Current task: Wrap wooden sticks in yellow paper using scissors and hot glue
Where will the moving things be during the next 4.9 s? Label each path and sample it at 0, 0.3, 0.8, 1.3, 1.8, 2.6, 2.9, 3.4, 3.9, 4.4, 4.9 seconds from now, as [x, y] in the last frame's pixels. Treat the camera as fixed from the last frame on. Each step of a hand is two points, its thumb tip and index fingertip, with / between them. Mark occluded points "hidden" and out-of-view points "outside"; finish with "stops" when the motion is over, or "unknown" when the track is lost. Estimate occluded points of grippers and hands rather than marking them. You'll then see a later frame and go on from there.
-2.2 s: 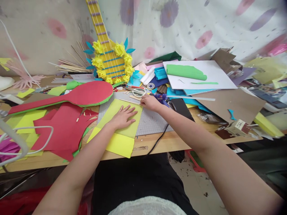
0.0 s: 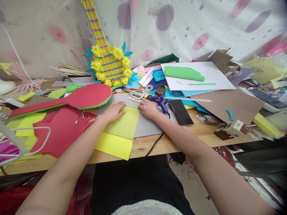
yellow paper sheet: [117, 130] [118, 130] [118, 130] [118, 130] [118, 130] [118, 130] [117, 128] [117, 126] [116, 124] [122, 124] [122, 123]
thin wooden stick: [128, 105] [128, 106] [128, 106] [129, 105] [130, 105] [129, 106] [128, 103] [127, 102] [125, 100] stops
left hand: [125, 111]/[125, 102] [125, 111]/[125, 103] [125, 111]/[126, 103] [123, 110]/[124, 103] [124, 103]/[126, 100] [124, 105]/[125, 105] [123, 102]/[125, 101] [122, 101]/[124, 102] [120, 99]/[121, 100] [119, 102]/[121, 103] [120, 102]/[121, 102]
right hand: [139, 107]/[140, 109] [140, 108]/[140, 109] [141, 108]/[140, 108] [142, 100]/[140, 103] [142, 102]/[142, 105] [137, 105]/[137, 103] [135, 104]/[134, 105] [135, 102]/[133, 101] [117, 125]/[116, 117] [126, 124]/[120, 118] [130, 102]/[128, 101]

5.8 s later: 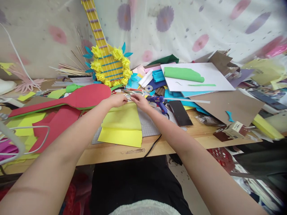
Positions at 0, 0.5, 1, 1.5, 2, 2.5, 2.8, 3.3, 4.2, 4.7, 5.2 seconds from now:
yellow paper sheet: [121, 124] [121, 124] [121, 124] [121, 125] [121, 125] [120, 124] [120, 123] [119, 123] [123, 123] [123, 123] [131, 121]
thin wooden stick: hidden hidden hidden hidden hidden [123, 104] [123, 103] [124, 102] [116, 105] [111, 106] [113, 111]
right hand: [130, 99]/[129, 97] [133, 103]/[132, 104] [133, 103]/[132, 103] [131, 103]/[131, 104] [129, 105]/[128, 104] [130, 104]/[129, 104] [129, 103]/[130, 100] [130, 107]/[134, 98] [128, 119]/[127, 118] [126, 128]/[122, 116] [114, 120]/[113, 120]

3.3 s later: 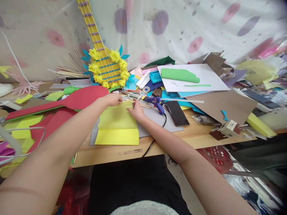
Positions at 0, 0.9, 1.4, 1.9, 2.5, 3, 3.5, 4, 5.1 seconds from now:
yellow paper sheet: [117, 124] [121, 124] [121, 124] [129, 122] stops
thin wooden stick: [122, 103] [114, 106] [109, 108] [111, 112] [110, 112] [110, 112] [111, 112] [111, 113] [112, 110]
right hand: [128, 108]/[132, 99] [126, 119]/[125, 119] [124, 128]/[120, 117] [112, 121]/[111, 121] [114, 118]/[112, 115] [114, 119]/[109, 117] [119, 113]/[115, 111] [125, 102]/[124, 98] [122, 98]/[123, 97]

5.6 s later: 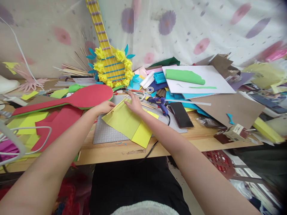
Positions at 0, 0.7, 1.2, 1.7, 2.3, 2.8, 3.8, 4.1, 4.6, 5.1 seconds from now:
left hand: [118, 110]/[118, 110] [118, 109]/[116, 110] [117, 110]/[115, 109] [118, 111]/[116, 109] [118, 109]/[116, 107] [117, 106]/[118, 105] [113, 110]/[114, 108] [113, 111]/[114, 108] [116, 106]/[116, 105] [113, 106]/[114, 105]
right hand: [125, 102]/[128, 94] [122, 113]/[122, 105] [122, 112]/[121, 107] [125, 107]/[124, 104] [124, 101]/[124, 102] [123, 100]/[123, 102] [125, 98]/[124, 99] [125, 98]/[124, 99] [120, 103]/[118, 96] [115, 121]/[114, 111]

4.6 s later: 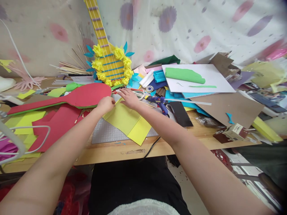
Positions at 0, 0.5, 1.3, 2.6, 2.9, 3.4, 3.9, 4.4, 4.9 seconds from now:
left hand: [115, 105]/[115, 104] [112, 105]/[113, 104] [112, 105]/[113, 104] [116, 107]/[114, 104] [118, 109]/[113, 105] [119, 110]/[114, 108] [119, 109]/[114, 106] [121, 108]/[120, 105] [120, 105]/[119, 104]
right hand: [119, 102]/[117, 95] [114, 120]/[113, 110] [114, 120]/[111, 112] [115, 117]/[113, 111] [116, 114]/[115, 110] [117, 113]/[115, 109] [124, 101]/[123, 95] [124, 101]/[123, 101] [122, 99]/[122, 98]

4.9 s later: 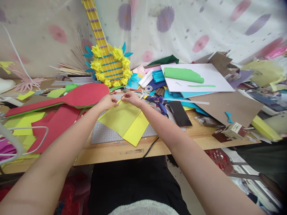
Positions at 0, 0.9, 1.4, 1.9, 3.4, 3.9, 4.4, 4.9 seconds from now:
yellow paper sheet: [124, 121] [123, 120] [125, 114] [125, 112] [124, 97] stops
left hand: [119, 105]/[118, 105] [120, 107]/[115, 104] [119, 102]/[116, 100] [112, 99]/[114, 98] [111, 96]/[111, 94] stops
right hand: [121, 100]/[121, 98] [119, 100]/[120, 94] [123, 118]/[127, 106] [125, 115]/[124, 104] [127, 106]/[129, 111] [130, 104]/[131, 107] [129, 106]/[131, 106] [127, 107]/[129, 107]

